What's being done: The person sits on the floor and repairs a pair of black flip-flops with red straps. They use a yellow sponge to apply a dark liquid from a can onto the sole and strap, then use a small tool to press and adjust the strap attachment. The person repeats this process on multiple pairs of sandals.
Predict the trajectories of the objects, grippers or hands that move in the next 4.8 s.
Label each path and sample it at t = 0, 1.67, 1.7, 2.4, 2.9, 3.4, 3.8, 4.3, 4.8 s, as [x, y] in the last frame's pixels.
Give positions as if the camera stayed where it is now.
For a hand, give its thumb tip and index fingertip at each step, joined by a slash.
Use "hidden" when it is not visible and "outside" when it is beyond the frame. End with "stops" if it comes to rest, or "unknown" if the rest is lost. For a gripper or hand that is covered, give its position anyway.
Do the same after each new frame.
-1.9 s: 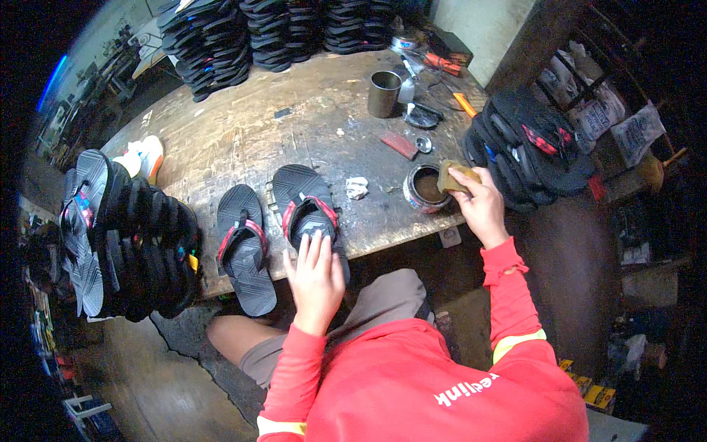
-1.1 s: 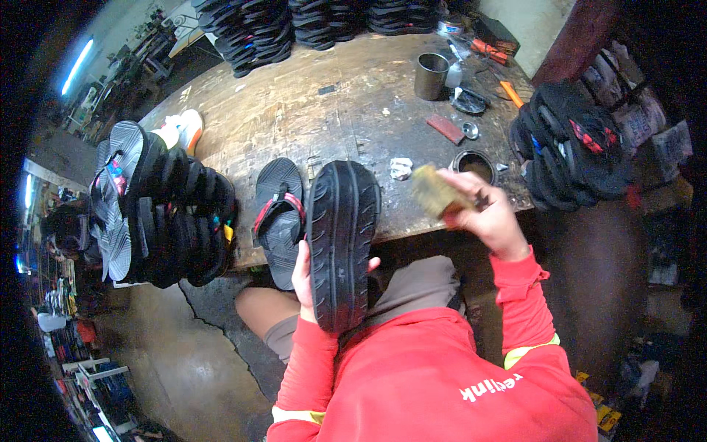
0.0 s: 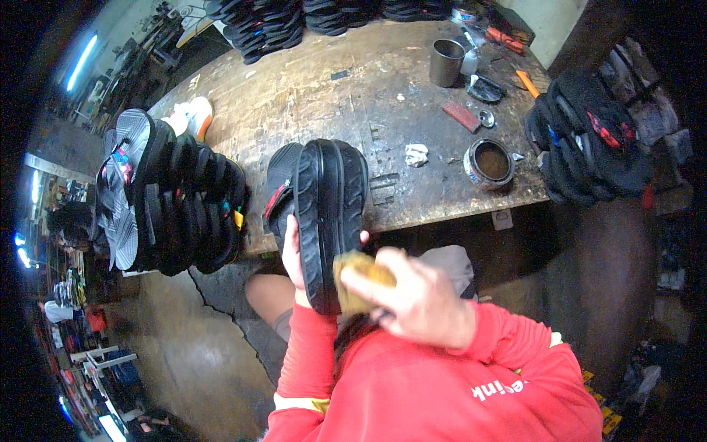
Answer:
black flip-flop with red strap: [329, 221] [337, 250] [338, 250] [335, 245] [335, 274] [346, 288] [352, 290] [342, 224] [363, 236]
yellow sponge: [362, 282] [387, 276] [386, 284] [434, 185] [440, 196] stops
small red-handled snips: hidden hidden hidden hidden [436, 219] [403, 238] [410, 238] [449, 211] [412, 182]
left hand: [292, 215]/[328, 192] [291, 244]/[325, 221] [292, 243]/[326, 221] [295, 238]/[330, 213] [287, 280]/[323, 252] [290, 292]/[332, 264] [300, 291]/[341, 268] [349, 270]/[338, 241] [375, 264]/[381, 246]
right hand: [380, 309]/[349, 276] [408, 301]/[372, 273] [409, 297]/[373, 267] [427, 208]/[433, 166] [417, 229]/[423, 208] [404, 255]/[390, 242] [409, 251]/[398, 240] [449, 226]/[440, 214] [420, 198]/[410, 181]

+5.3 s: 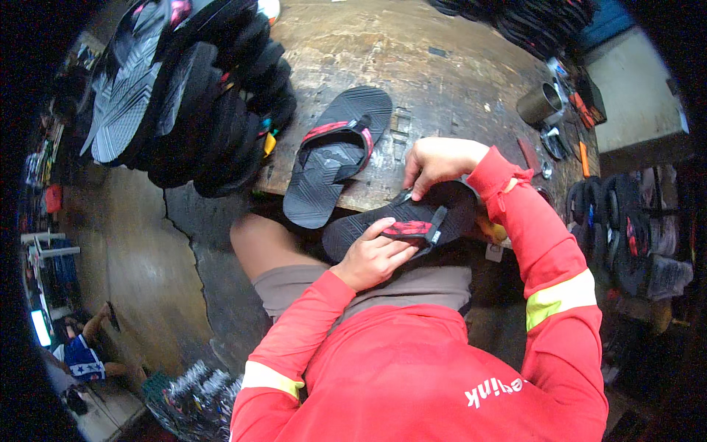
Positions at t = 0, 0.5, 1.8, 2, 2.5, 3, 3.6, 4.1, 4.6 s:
black flip-flop with red strap: [403, 225] [403, 227] [403, 225] [403, 225] [406, 209] [420, 195] [432, 177] [421, 180] [415, 187]
small red-handled snips: [404, 196] [410, 195] [406, 184] [429, 181] [461, 125] [469, 266] [447, 262] [436, 268] [426, 267]
left hand: [401, 257]/[413, 249] [407, 258]/[418, 249] [409, 256]/[419, 249] [407, 257]/[418, 251] [425, 245]/[429, 220] [434, 198]/[429, 181] [368, 177]/[365, 159] [436, 192]/[431, 181] [429, 205]/[423, 196]
right hand: [419, 199]/[409, 187] [420, 198]/[416, 188] [413, 190]/[409, 178] [439, 185]/[431, 171] [463, 142]/[458, 126] [465, 273]/[465, 258] [448, 255]/[442, 249] [435, 258]/[431, 250] [426, 257]/[423, 251]

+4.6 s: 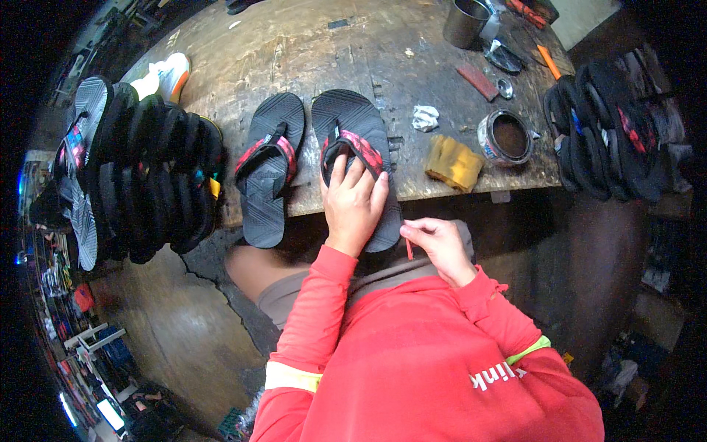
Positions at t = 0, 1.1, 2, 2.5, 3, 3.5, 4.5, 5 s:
black flip-flop with red strap: [357, 168] [363, 155] [376, 141] stops
black flip-flop with red strap: [268, 168] [268, 168] [293, 174] [293, 173] [296, 173] [303, 188] stops
small red-handled snips: [408, 241] [429, 271] [421, 223] [431, 216] [424, 213] [380, 243] [368, 242] [367, 238]
left hand: [382, 179]/[373, 172] [388, 180]/[373, 150] [310, 178]/[268, 157] [313, 179]/[269, 158] [308, 178]/[270, 157] [317, 199]/[283, 176] stops
right hand: [402, 232]/[399, 225] [423, 268]/[420, 258] [432, 237]/[433, 222] [442, 223]/[442, 209] [436, 222]/[439, 213] [370, 237]/[372, 227] [358, 232]/[361, 228] [356, 229]/[359, 226]

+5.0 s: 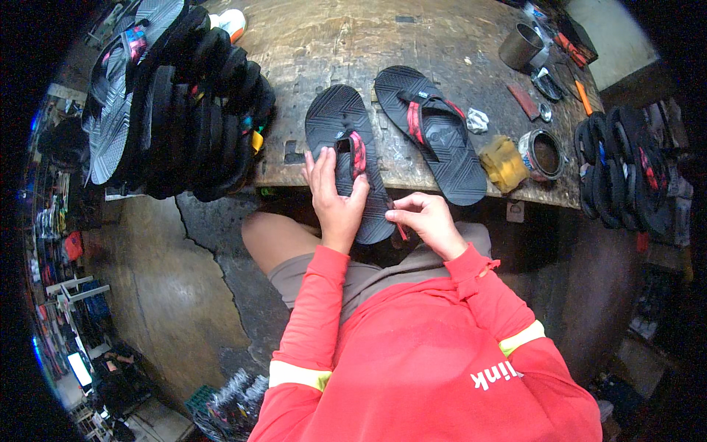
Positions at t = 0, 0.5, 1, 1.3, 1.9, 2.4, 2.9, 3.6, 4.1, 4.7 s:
black flip-flop with red strap: [347, 161] [353, 186] [340, 164] [341, 141] [351, 216] [345, 224] [335, 196] [320, 158] [337, 151] [336, 141]
small red-handled snips: [399, 224] [402, 234] [442, 247] [466, 238] [481, 219] [412, 185] [410, 183] [497, 215] [471, 221] [466, 184]
left hand: [359, 178]/[331, 148] [363, 212]/[338, 180] [352, 174]/[323, 142] [376, 170]/[351, 129] [357, 263]/[369, 211] [342, 271]/[362, 225] unknown
right hand: [391, 213]/[392, 211] [397, 227]/[394, 220] [438, 245]/[435, 235] [465, 232]/[463, 223] [472, 212]/[474, 201] [410, 194]/[411, 188] [414, 192]/[411, 190] [495, 203]/[490, 198] [468, 222]/[467, 211] [457, 185]/[458, 172]

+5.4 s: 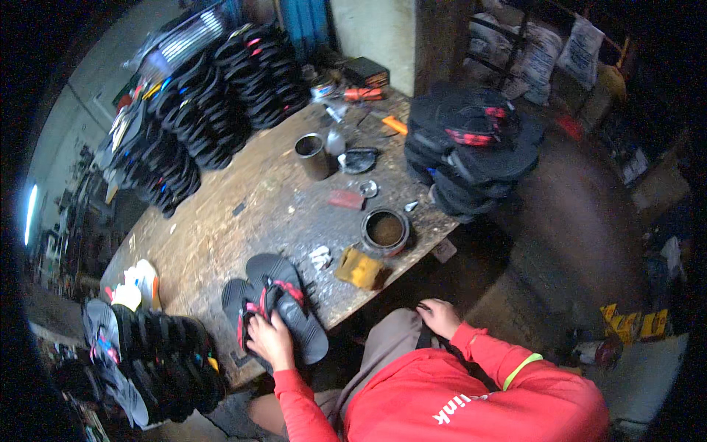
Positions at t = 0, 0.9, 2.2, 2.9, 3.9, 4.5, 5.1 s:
black flip-flop with red strap: [287, 306] [503, 89] hidden hidden hidden hidden hidden
black flip-flop with red strap: [247, 320] [424, 60] hidden hidden hidden hidden hidden
black flip-flop with pink and blue strap: [114, 359] [114, 359] [114, 359] [113, 330] [112, 334] [112, 334] [123, 349]
black flip-flop with pink and blue strap: [110, 384] [110, 384] [110, 384] [97, 350] [100, 345] [97, 341] [105, 353]
left hand: [275, 313]/[258, 315] [418, 79]/[445, 77] [217, 209]/[214, 190] [110, 333]/[107, 318] [100, 331]/[98, 311] [104, 333]/[99, 313] [108, 347]/[109, 355]
right hand: [417, 312]/[419, 307] [423, 329]/[427, 329] [434, 308]/[439, 309] [448, 308]/[449, 307] [492, 292]/[489, 296] [487, 300]/[486, 303] [481, 297]/[483, 300]

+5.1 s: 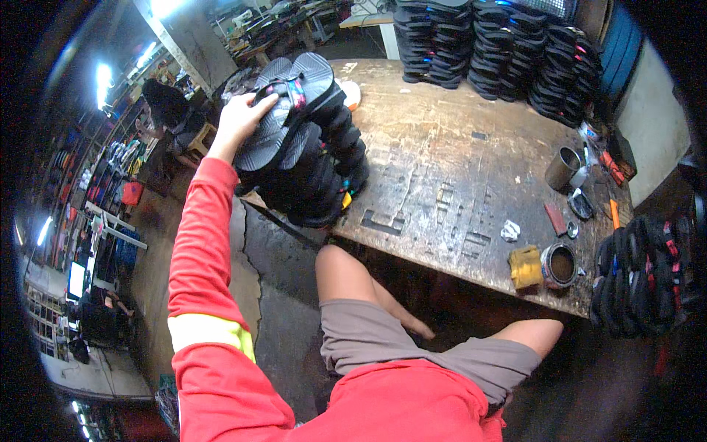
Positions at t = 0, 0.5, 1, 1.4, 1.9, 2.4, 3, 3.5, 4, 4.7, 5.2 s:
yellow sponge: [526, 267] [526, 267] [514, 274] [513, 271] [474, 261] [467, 250] [495, 263] [468, 261] [428, 260] [442, 248] [408, 246]
black flip-flop with pink and blue strap: [287, 110] [284, 104] [465, 223] stops
black flip-flop with pink and blue strap: [262, 97] [244, 100] [418, 211] [423, 215] [424, 222] [424, 224] [429, 223] [423, 221] stops
left hand: [273, 97]/[260, 104] [239, 88]/[243, 86] [440, 209]/[429, 207] [449, 283]/[449, 248] [449, 295]/[461, 276] [451, 293]/[458, 278] [462, 292]/[469, 273] [426, 293]/[433, 274] [425, 296]/[433, 277] [428, 295]/[435, 278] [425, 296]/[428, 288]
right hand: [514, 383]/[511, 387] [569, 372]/[568, 369] [504, 290]/[528, 261] [498, 283]/[523, 255] [479, 268]/[475, 249] [479, 264]/[468, 240] [504, 275]/[492, 246] [469, 276]/[461, 245] [434, 268]/[426, 244] [449, 262]/[436, 238] [419, 259]/[413, 241]

